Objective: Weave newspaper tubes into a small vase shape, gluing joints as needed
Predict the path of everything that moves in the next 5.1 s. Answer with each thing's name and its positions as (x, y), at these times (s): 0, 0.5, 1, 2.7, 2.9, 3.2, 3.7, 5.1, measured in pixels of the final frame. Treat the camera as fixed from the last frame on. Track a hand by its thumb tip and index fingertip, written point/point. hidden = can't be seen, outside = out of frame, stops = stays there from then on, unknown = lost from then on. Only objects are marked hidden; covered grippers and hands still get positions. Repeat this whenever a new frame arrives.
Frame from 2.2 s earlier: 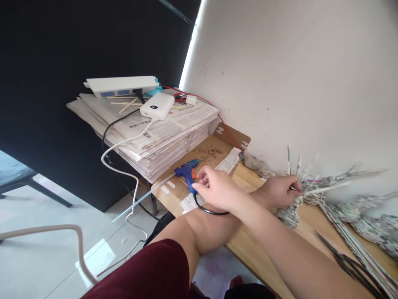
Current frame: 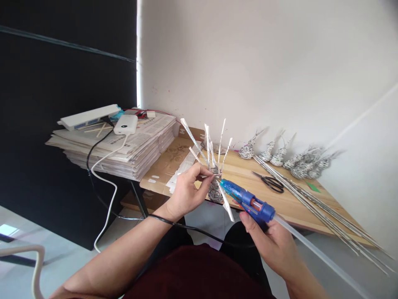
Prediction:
blue hot glue gun: (250, 203) hidden hidden (238, 195) (240, 183) (222, 175) (210, 123) (163, 165)
woven newspaper vase with white spokes: (215, 184) (216, 188) (215, 190) (212, 190) (208, 187) (186, 163) (173, 188) (173, 195)
left hand: (212, 179)/(210, 178) (212, 179)/(209, 178) (212, 180)/(211, 177) (208, 179)/(205, 177) (204, 177)/(200, 176) (179, 158)/(174, 156) (173, 179)/(173, 180) (169, 180)/(161, 180)

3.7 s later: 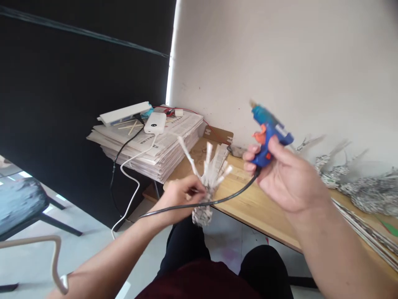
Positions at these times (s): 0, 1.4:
blue hot glue gun: (269, 135) (198, 184)
woven newspaper vase with white spokes: (203, 206) (210, 228)
left hand: (203, 194)/(203, 196) (206, 206)/(195, 203)
right hand: (264, 135)/(255, 137) (243, 197)/(235, 191)

